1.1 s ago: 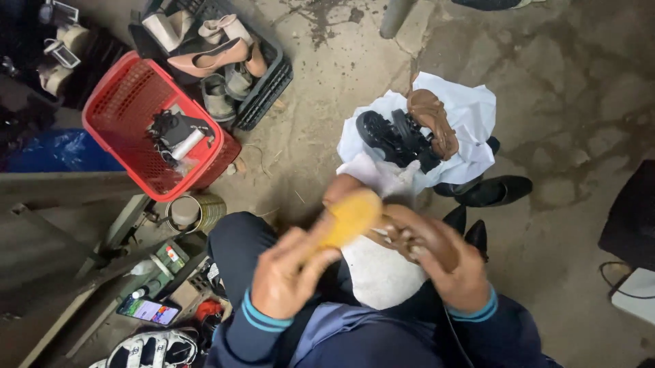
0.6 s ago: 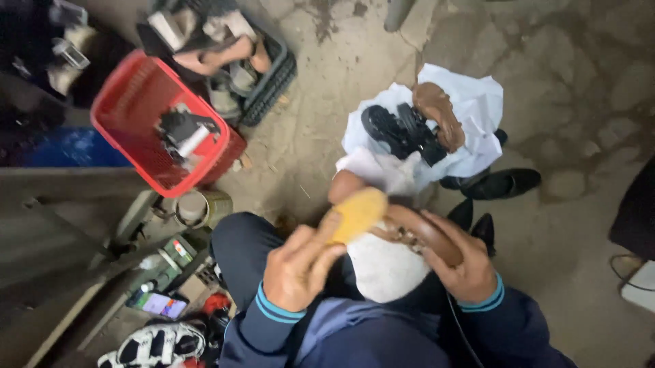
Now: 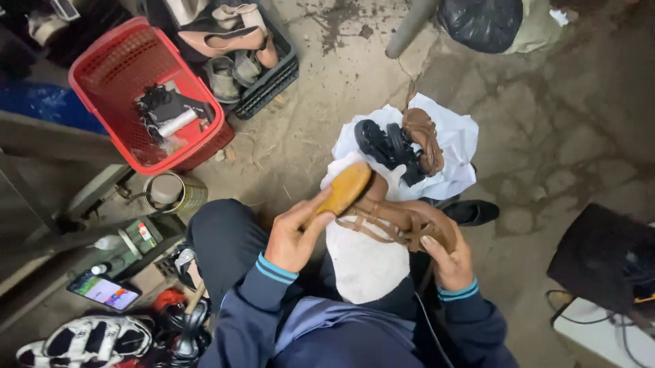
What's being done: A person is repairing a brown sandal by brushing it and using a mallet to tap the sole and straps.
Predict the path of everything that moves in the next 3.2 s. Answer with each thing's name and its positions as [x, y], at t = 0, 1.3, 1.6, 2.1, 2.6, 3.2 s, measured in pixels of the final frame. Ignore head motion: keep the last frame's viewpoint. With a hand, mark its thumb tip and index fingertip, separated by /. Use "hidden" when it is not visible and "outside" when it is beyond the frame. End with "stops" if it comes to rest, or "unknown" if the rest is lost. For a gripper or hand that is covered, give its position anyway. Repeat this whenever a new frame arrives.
yellow wooden shoe brush: [344, 189] [365, 208] [362, 219] [375, 222] [233, 190] [193, 245]
brown strappy sandal: [397, 217] [391, 207] [389, 202] [360, 185] [380, 188] [376, 180]
left hand: [328, 215]/[328, 189] [340, 231]/[342, 211] [341, 239]/[344, 224] [360, 248]/[354, 217] [241, 217]/[226, 202] [200, 265]/[190, 268]
right hand: [425, 231]/[431, 208] [409, 238]/[420, 208] [413, 233]/[421, 209] [384, 224]/[388, 202] [406, 216]/[407, 188] [397, 203]/[397, 180]

